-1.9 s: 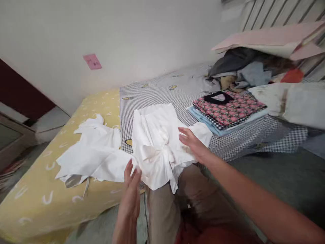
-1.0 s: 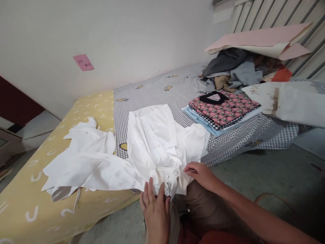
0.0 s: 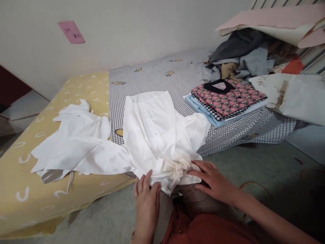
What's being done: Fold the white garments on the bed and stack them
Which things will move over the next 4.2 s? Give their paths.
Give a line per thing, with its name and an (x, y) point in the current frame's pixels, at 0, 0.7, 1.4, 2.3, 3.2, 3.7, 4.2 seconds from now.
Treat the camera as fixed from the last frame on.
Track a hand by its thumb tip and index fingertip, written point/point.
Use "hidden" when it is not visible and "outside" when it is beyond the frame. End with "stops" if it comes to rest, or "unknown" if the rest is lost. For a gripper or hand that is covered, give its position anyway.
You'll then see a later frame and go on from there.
white bow-collar blouse: (155, 141) (156, 141) (157, 140) (157, 142) (155, 145) (156, 146) (161, 147)
left hand: (155, 186)/(159, 185) (141, 202)/(144, 203) (154, 194)/(157, 194) (164, 194)/(155, 187) (148, 194)/(147, 192) (152, 196)/(150, 194) (126, 192)/(137, 190)
right hand: (196, 183)/(189, 175) (197, 165)/(197, 173) (186, 164)/(185, 164) (187, 167)/(185, 168) (199, 179)/(193, 166) (195, 160)/(194, 160) (197, 161)/(198, 159)

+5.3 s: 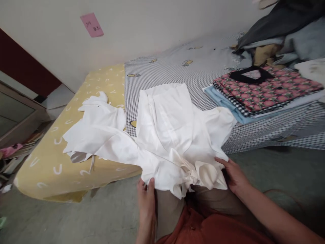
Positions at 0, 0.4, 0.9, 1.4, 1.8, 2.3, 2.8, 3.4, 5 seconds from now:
white bow-collar blouse: (172, 139) (167, 137) (172, 139) (170, 136) (171, 134) (168, 137) (166, 138) (166, 137) (161, 120)
right hand: (213, 159)/(215, 154) (229, 151)/(219, 155) (211, 151)/(204, 155) (231, 129)/(225, 124) (236, 142)/(233, 138) (228, 147)/(226, 150) (210, 152)/(210, 151) (219, 147)/(211, 149) (216, 35)/(203, 47)

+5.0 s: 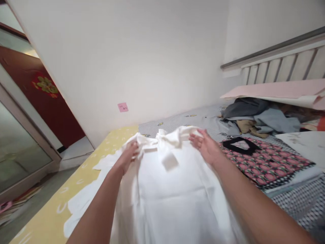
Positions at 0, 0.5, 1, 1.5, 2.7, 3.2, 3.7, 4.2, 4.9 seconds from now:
white bow-collar blouse: (173, 193) (179, 198) (180, 202) (183, 203) (176, 200) (170, 206) (172, 200) (167, 193) (168, 195)
right hand: (204, 133)/(198, 135) (207, 180)/(203, 174) (207, 178)/(205, 174) (207, 177)/(203, 173) (208, 177)/(206, 173) (208, 175)/(205, 172) (207, 175)/(204, 171) (207, 175)/(204, 171) (215, 172)/(213, 169)

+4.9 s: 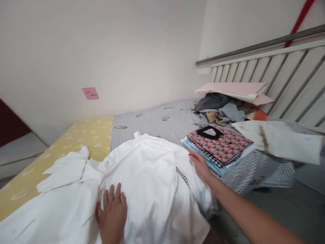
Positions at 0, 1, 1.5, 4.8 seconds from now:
white bow-collar blouse: (147, 186) (145, 177) (144, 185) (159, 199)
left hand: (120, 197)/(118, 186) (119, 196)/(117, 185) (121, 194)/(117, 186) outside
right hand: (190, 157)/(188, 155) (206, 158)/(206, 165) (214, 134)/(220, 127) (212, 199)/(213, 205)

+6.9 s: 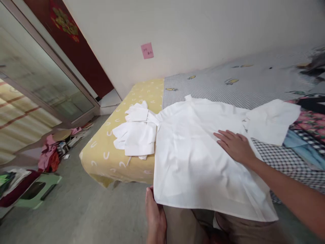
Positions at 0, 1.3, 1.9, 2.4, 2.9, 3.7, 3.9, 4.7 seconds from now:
white bow-collar blouse: (203, 155) (201, 142) (203, 140) (215, 140) (213, 143) (216, 153) (218, 152) (220, 154)
right hand: (219, 141)/(214, 135) (218, 142)/(214, 135) (219, 140)/(213, 133) (220, 138)/(213, 133) (219, 139)/(213, 131) (221, 139)/(215, 133) (221, 139)/(216, 133) (193, 205)/(189, 179)

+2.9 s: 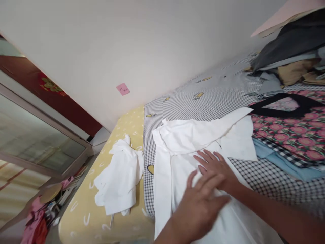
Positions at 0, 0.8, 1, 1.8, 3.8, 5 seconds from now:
white bow-collar blouse: (198, 169) (202, 185) (202, 185) (199, 192) (198, 194) (198, 177)
left hand: (216, 203)/(233, 198) (158, 242)/(161, 235) (163, 240)/(166, 231) (147, 237)/(152, 228) outside/(151, 234) unknown
right hand: (201, 164)/(193, 156) (203, 164)/(197, 157) (203, 164)/(197, 156) outside/(178, 234) (190, 178)/(190, 175) (173, 183)/(166, 173)

